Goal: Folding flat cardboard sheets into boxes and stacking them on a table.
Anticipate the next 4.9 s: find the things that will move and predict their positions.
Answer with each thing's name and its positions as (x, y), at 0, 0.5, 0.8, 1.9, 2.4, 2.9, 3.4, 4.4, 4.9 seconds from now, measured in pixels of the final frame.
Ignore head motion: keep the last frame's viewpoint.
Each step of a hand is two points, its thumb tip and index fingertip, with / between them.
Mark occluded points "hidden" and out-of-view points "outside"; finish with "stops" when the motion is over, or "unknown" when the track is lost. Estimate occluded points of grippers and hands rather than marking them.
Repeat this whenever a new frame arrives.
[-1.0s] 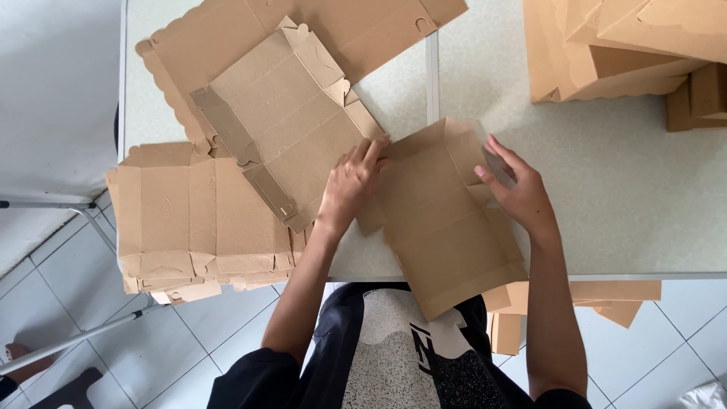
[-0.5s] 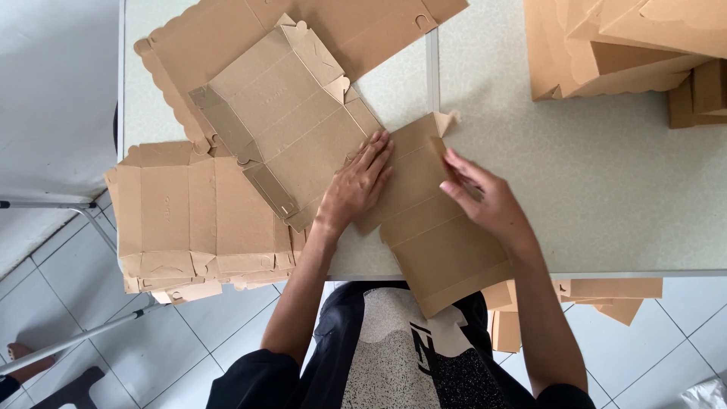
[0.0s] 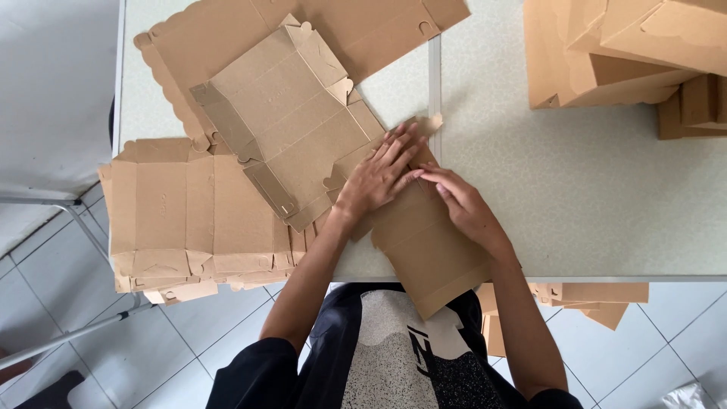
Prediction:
left hand: (424, 175)/(427, 142) (423, 173)/(424, 153) stops
right hand: (436, 184)/(418, 170) (425, 157)/(440, 115) (423, 160)/(416, 134) (427, 141)/(432, 124) (441, 186)/(453, 152) (416, 126)/(435, 122) (429, 166)/(447, 143) (417, 118)/(442, 118) (433, 169)/(452, 143)

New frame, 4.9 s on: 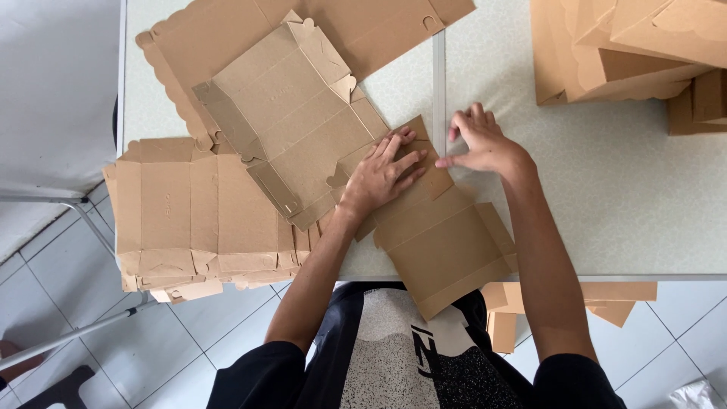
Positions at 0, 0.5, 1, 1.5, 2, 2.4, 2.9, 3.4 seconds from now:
left hand: (427, 172)/(424, 155) (413, 173)/(406, 156) (423, 195)/(438, 188) (428, 196)/(442, 187) (434, 200)/(447, 187) (436, 205)/(449, 190) (438, 207)/(444, 191) (438, 205)/(454, 186)
right hand: (436, 167)/(456, 140) (459, 170)/(464, 165) (452, 186)/(459, 177) (410, 148)/(437, 138) (430, 165)/(452, 150) (460, 188)/(473, 164) (421, 153)/(443, 139) (453, 181)/(472, 157)

